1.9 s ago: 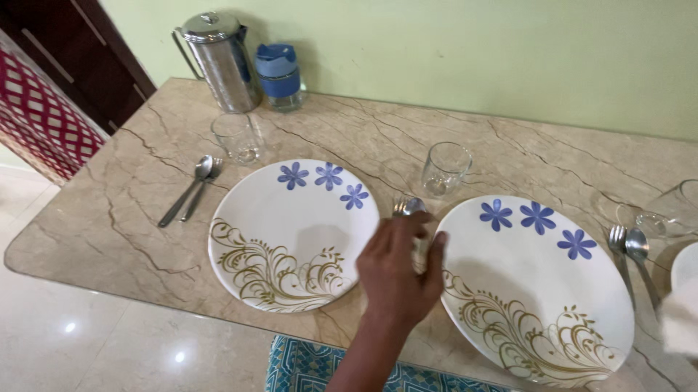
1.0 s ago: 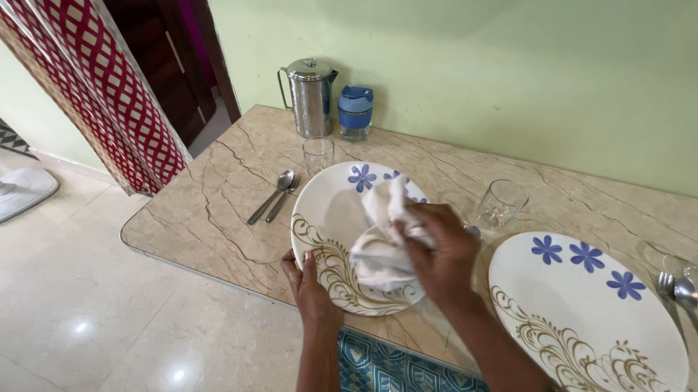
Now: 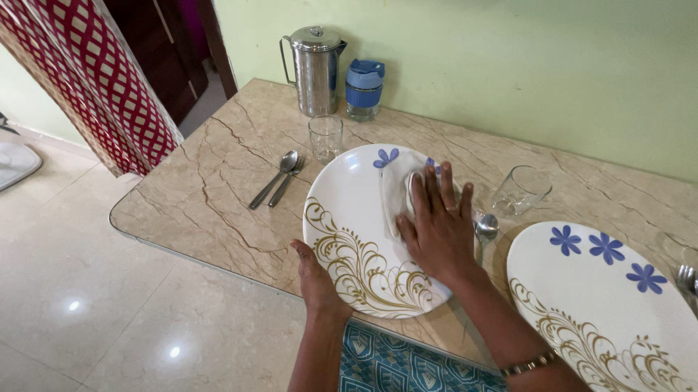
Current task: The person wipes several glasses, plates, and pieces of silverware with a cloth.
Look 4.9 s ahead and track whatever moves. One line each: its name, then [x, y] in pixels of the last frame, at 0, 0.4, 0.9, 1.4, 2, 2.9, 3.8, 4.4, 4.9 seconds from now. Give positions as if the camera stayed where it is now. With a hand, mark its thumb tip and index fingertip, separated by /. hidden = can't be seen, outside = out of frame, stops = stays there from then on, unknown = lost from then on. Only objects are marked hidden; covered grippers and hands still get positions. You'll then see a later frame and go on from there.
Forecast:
white plate with blue flowers and gold swirls: [384, 231] [393, 237] [392, 232] [383, 219] [392, 228] [388, 228] [365, 201] [379, 222] [373, 190]
white cloth: [404, 196] [340, 238] [390, 182] [392, 213] [328, 237] [321, 230] [432, 213] [438, 208] [466, 203]
left hand: [293, 243]/[328, 229] [289, 245]/[327, 230] [292, 241]/[333, 227] [284, 239]/[323, 223] [291, 244]/[327, 223] [293, 240]/[322, 219] [294, 249]/[303, 211] [346, 235]/[339, 235] [309, 228]/[317, 225]
right hand: [398, 220]/[412, 179] [344, 276]/[335, 230] [382, 206]/[399, 162] [383, 252]/[393, 206] [339, 268]/[336, 224] [329, 265]/[325, 217] [440, 202]/[436, 194] [450, 205]/[432, 203] [489, 199]/[466, 187]

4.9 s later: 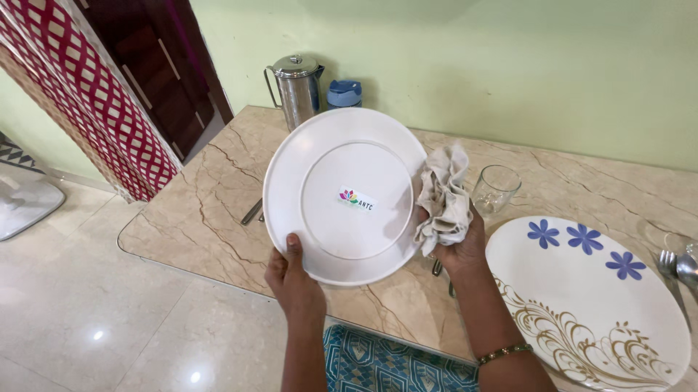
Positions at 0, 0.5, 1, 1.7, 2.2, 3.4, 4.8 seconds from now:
white plate with blue flowers and gold swirls: [346, 196] [363, 220] [368, 222] [360, 210] [360, 216] [334, 203] [373, 207]
white cloth: [443, 199] [347, 214] [329, 161] [298, 222] [385, 165] [411, 186] [460, 172]
left hand: [290, 237]/[300, 234] [287, 247]/[312, 237] [274, 253]/[310, 233] [273, 258]/[299, 234] [275, 255]/[306, 237] [263, 271]/[286, 239] [330, 258]/[290, 227]
right hand: [464, 193]/[442, 184] [357, 244]/[359, 207] [336, 186]/[333, 158] [309, 256]/[290, 228] [384, 184]/[388, 154] [412, 179]/[412, 167] [465, 171]/[449, 163]

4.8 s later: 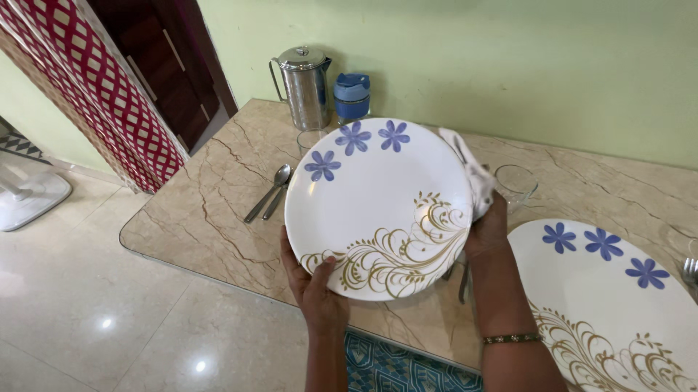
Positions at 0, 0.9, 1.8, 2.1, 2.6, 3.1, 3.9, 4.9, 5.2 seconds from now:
white plate with blue flowers and gold swirls: [378, 209] [362, 221] [360, 223] [357, 226] [364, 233] [357, 240] [353, 246] [368, 238] [368, 238]
white cloth: [471, 174] [411, 171] [340, 238] [398, 200] [434, 202] [437, 246] [423, 216] [356, 226] [364, 227]
left hand: [332, 262]/[291, 229] [278, 255]/[310, 234] [275, 260]/[310, 234] [274, 260]/[312, 236] [284, 255]/[293, 235] [301, 250]/[295, 232] [292, 248]/[279, 218] [283, 204]/[276, 194] [276, 192]/[260, 187]
right hand: [477, 174]/[460, 164] [395, 196]/[415, 166] [342, 284]/[322, 247] [388, 229]/[387, 194] [441, 213]/[445, 192] [436, 233]/[431, 218] [427, 217]/[420, 200] [382, 252]/[369, 232] [385, 251]/[371, 232]

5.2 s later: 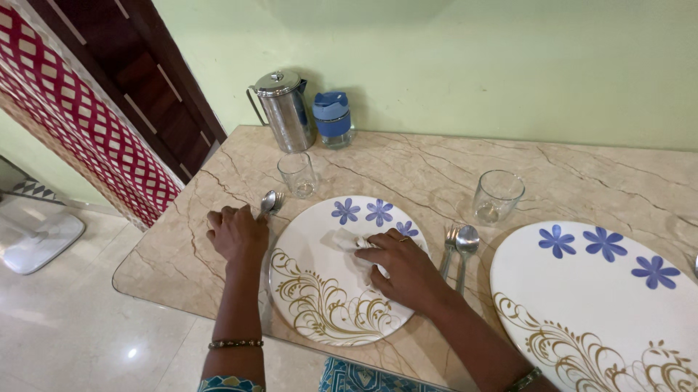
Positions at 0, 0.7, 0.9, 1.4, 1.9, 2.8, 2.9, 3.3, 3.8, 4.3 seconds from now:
white cloth: [351, 248] [356, 239] [379, 219] [395, 216] [406, 211] [420, 208] [419, 207] [417, 208] [414, 206] [407, 214]
steel spoon and fork pair: [266, 211] [250, 212] [326, 219] [353, 228] [395, 241] [234, 228] [236, 223] [238, 219] [220, 218] [220, 218]
left hand: [265, 218]/[250, 215] [252, 222]/[247, 225] [327, 234]/[326, 235] [377, 274]/[374, 262] [382, 253]/[376, 258] [244, 231]/[237, 236] [244, 228]/[236, 233] [251, 227]/[246, 228] [268, 205]/[256, 195] [299, 184]/[296, 180]
right hand: [374, 272]/[360, 253] [375, 252]/[361, 229] [396, 211]/[391, 180] [394, 210]/[395, 217] [412, 207]/[413, 193] [427, 194]/[416, 208] [425, 194]/[416, 211] [423, 193]/[415, 210] [422, 193]/[413, 209] [421, 204]/[429, 196]

